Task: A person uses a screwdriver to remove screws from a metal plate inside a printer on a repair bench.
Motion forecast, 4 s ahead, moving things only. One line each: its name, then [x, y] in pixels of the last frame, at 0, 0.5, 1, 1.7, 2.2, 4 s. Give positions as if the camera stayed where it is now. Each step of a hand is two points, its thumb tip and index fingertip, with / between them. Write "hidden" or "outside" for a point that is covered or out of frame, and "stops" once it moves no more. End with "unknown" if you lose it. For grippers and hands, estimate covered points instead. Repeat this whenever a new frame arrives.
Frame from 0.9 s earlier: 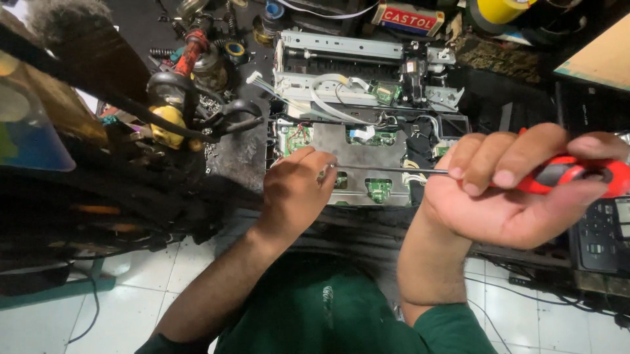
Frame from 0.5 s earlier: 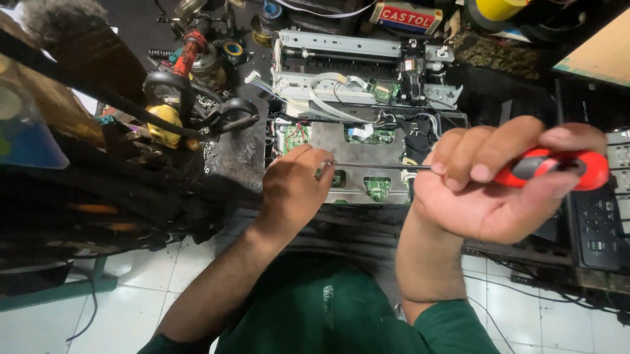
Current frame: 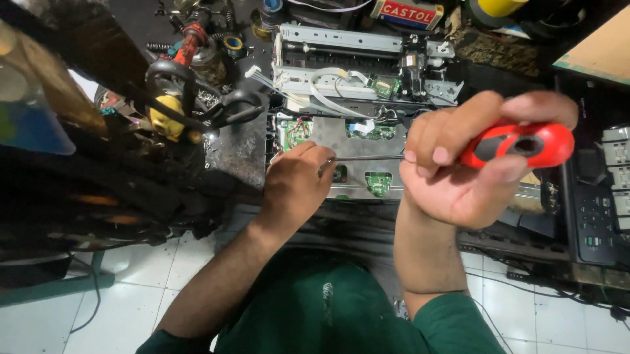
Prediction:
red and black screwdriver: [479, 150] [464, 119] [442, 138] [342, 135] [331, 136] [332, 135]
left hand: [333, 165]/[333, 155] [341, 167]/[336, 147] [291, 188]/[304, 168] [314, 176]/[295, 190] [302, 188]/[306, 166] [312, 166]/[314, 135]
right hand: [518, 165]/[509, 116] [509, 105]/[517, 55] [484, 140]/[478, 83] [354, 138]/[364, 91] [342, 141]/[350, 92] [314, 125]/[348, 75]

